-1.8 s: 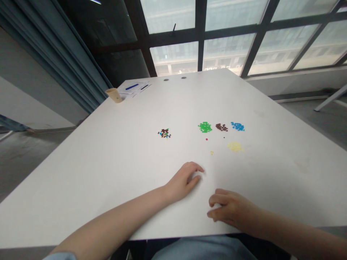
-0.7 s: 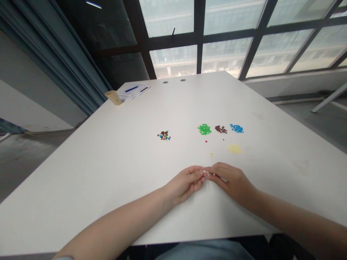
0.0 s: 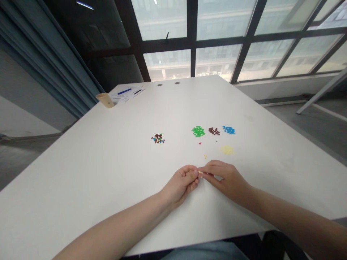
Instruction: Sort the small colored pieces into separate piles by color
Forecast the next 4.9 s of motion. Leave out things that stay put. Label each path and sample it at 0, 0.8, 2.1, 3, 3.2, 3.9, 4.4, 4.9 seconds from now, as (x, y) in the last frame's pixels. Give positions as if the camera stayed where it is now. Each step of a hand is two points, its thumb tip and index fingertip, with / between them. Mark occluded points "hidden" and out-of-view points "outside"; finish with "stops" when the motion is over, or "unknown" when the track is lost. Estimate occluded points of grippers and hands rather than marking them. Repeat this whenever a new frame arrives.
small yellow piece: hidden hidden hidden (188, 160) (192, 163) (226, 146) hidden hidden
left hand: (200, 171)/(198, 172) (203, 181)/(201, 188) (162, 147)/(164, 146) (188, 160)/(189, 155) (191, 163)/(194, 158) (201, 176)/(202, 177) (201, 183)/(202, 182) (160, 143)/(165, 141)
right hand: (204, 175)/(197, 174) (238, 148)/(238, 151) (223, 174)/(219, 178) (219, 178)/(216, 183) (218, 175)/(211, 173) (228, 148)/(226, 148) (235, 147)/(231, 148) (225, 163)/(221, 166)

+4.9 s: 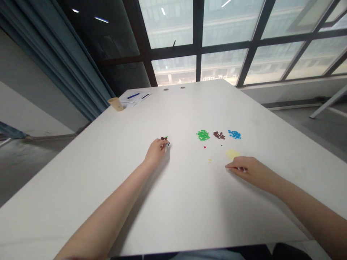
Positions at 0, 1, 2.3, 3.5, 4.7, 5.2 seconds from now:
left hand: (166, 146)/(170, 144) (187, 154)/(189, 150) (205, 169)/(214, 169) (160, 145)/(164, 143) (167, 150)/(171, 150) (178, 155)/(178, 150)
right hand: (230, 168)/(226, 171) (224, 180)/(220, 185) (211, 173)/(206, 173) (233, 144)/(231, 143) (217, 181)/(214, 185) (217, 182)/(214, 186)

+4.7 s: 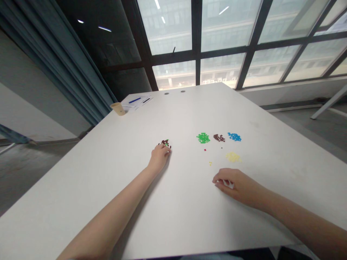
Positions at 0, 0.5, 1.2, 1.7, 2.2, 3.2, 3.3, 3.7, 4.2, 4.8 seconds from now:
small blue piece: hidden (179, 158) (197, 169) (222, 142) hidden hidden hidden hidden hidden hidden
left hand: (168, 153)/(172, 153) (179, 158)/(179, 153) (196, 170)/(193, 162) (195, 179)/(197, 174) (191, 187)/(196, 180) (163, 150)/(165, 148) (164, 149)/(167, 147) (166, 149)/(168, 150) (164, 150)/(167, 150) (189, 151)/(189, 151)
right hand: (218, 184)/(215, 188) (218, 185)/(215, 188) (209, 174)/(204, 170) (225, 144)/(222, 143) (231, 136)/(231, 137) (224, 145)/(222, 146) (218, 155)/(215, 156) (207, 193)/(206, 196) (206, 198)/(205, 200) (204, 173)/(202, 176)

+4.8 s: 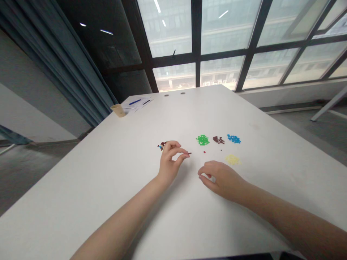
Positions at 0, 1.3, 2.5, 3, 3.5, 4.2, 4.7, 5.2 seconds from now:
small brown piece: hidden hidden hidden (188, 158) (190, 160) (194, 167) hidden hidden
left hand: (188, 154)/(187, 154) (180, 152)/(183, 152) (174, 149)/(174, 146) (187, 158)/(182, 153) (189, 161)/(184, 154) (195, 166)/(191, 158) (192, 163)/(191, 156) (190, 162)/(189, 158)
right hand: (203, 176)/(201, 179) (207, 144)/(206, 145) (194, 194)/(197, 191) (188, 226)/(191, 218) (190, 212)/(193, 210) (197, 165)/(197, 168) (218, 138)/(217, 140) (228, 140)/(226, 140)

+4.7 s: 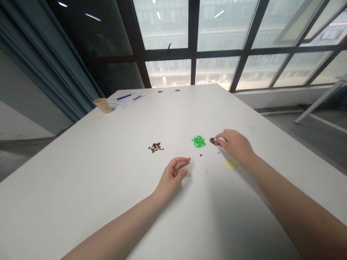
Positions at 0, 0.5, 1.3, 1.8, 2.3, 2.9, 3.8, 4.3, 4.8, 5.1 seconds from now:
small brown piece: hidden hidden hidden (176, 153) (186, 169) (189, 175) (193, 178) (214, 143) hidden hidden
left hand: (188, 170)/(186, 161) (185, 168)/(185, 163) (162, 153)/(165, 152) (177, 156)/(177, 150) (187, 170)/(186, 170) (189, 178)/(192, 177) (192, 180)/(193, 179) (192, 176)/(193, 175) (165, 153)/(169, 151) (159, 151)/(161, 148)
right hand: (217, 140)/(215, 142) (226, 142)/(223, 142) (189, 258)/(196, 243) (188, 253)/(196, 241) (189, 253)/(196, 242) (190, 255)/(196, 243) (195, 176)/(194, 178) (216, 145)/(215, 147) (205, 153)/(208, 158) (189, 203)/(198, 206)

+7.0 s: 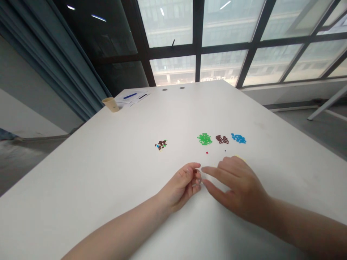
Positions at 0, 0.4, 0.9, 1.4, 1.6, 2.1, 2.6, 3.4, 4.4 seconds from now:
small brown piece: (195, 170) (201, 178) (228, 140) (225, 141) hidden hidden hidden hidden hidden
left hand: (193, 168)/(199, 167) (200, 175)/(201, 175) (201, 176)/(201, 179) (202, 177)/(203, 180) (188, 162)/(191, 164) (165, 148)/(168, 144) (171, 149)/(174, 148) (195, 168)/(195, 168) (197, 171)/(194, 173)
right hand: (206, 180)/(202, 174) (203, 181)/(200, 179) (229, 140)/(229, 141) (228, 142)/(225, 142) (226, 137)/(225, 139) (206, 174)/(213, 179) (204, 179)/(212, 184) (201, 194)/(208, 198) (200, 171)/(200, 173)

